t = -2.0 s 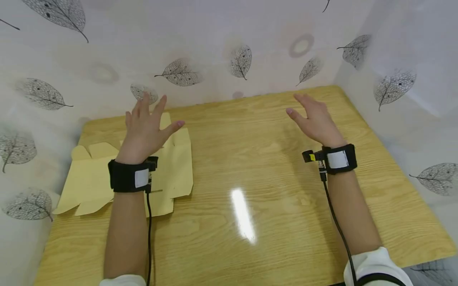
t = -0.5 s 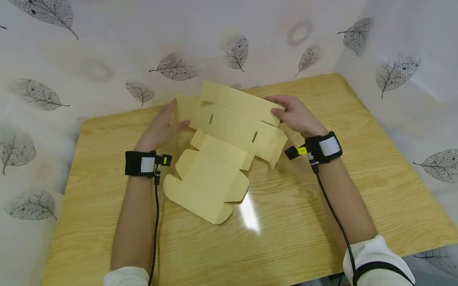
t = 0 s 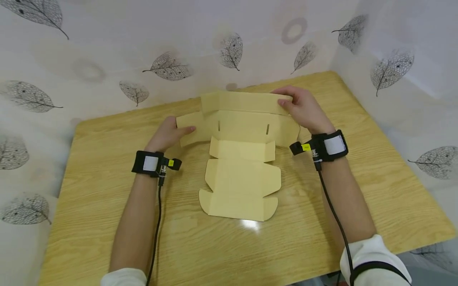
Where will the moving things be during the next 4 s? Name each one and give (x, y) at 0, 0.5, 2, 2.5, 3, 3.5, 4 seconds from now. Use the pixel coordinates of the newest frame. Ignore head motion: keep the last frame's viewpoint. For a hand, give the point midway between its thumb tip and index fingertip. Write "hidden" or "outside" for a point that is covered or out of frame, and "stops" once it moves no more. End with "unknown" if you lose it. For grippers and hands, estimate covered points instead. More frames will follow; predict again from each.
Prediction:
yellow cardboard folding box: (242, 149) (239, 138) (253, 137) (250, 143) (246, 136) (244, 138) (244, 139)
left hand: (189, 130) (180, 123) (202, 115) unknown
right hand: (275, 96) (285, 102) (267, 88) (259, 107) (264, 101) (248, 116) (245, 118)

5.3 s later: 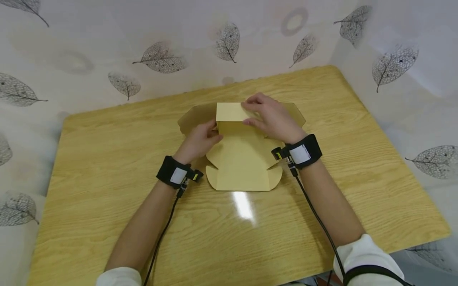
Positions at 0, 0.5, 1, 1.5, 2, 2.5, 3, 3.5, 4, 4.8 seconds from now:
yellow cardboard folding box: (241, 138) (242, 139) (242, 139) (242, 139) (241, 139) (241, 139) (218, 156) (221, 151) (224, 137) (223, 138)
left hand: (223, 126) (223, 130) (215, 124) (197, 115) (209, 128) (217, 137) (203, 124) (206, 117) (201, 108) (203, 108)
right hand: (242, 113) (242, 113) (242, 114) (242, 113) (245, 110) (244, 110) (222, 132) (223, 128) (249, 105) (243, 109)

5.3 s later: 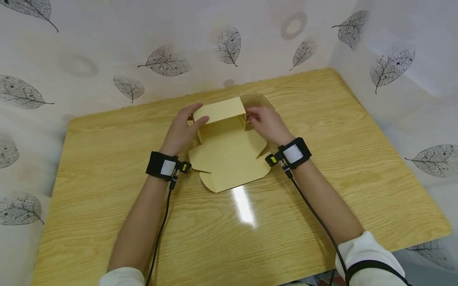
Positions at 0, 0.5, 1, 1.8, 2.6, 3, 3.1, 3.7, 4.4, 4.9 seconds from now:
yellow cardboard folding box: (225, 138) (226, 138) (226, 137) (236, 148) (237, 148) (230, 115) (241, 94) (235, 86) (229, 107) (230, 106)
left hand: (205, 110) (204, 110) (204, 110) (219, 122) (219, 124) (206, 104) (209, 101) (202, 96) (206, 117) (194, 101)
right hand: (248, 112) (257, 114) (251, 122) (251, 116) (251, 112) unknown

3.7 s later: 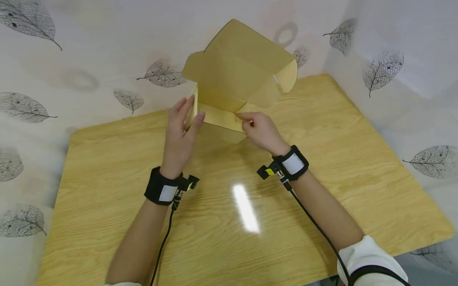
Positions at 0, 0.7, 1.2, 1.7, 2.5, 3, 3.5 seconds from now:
yellow cardboard folding box: (229, 94) (226, 114) (226, 113) (229, 122) (229, 130) (227, 125) (227, 119)
left hand: (198, 104) (204, 124) (191, 110) (203, 115) (204, 121) (206, 125) (208, 131)
right hand: (238, 118) (244, 124) (262, 98) (251, 106) (251, 107) (249, 116) (247, 124)

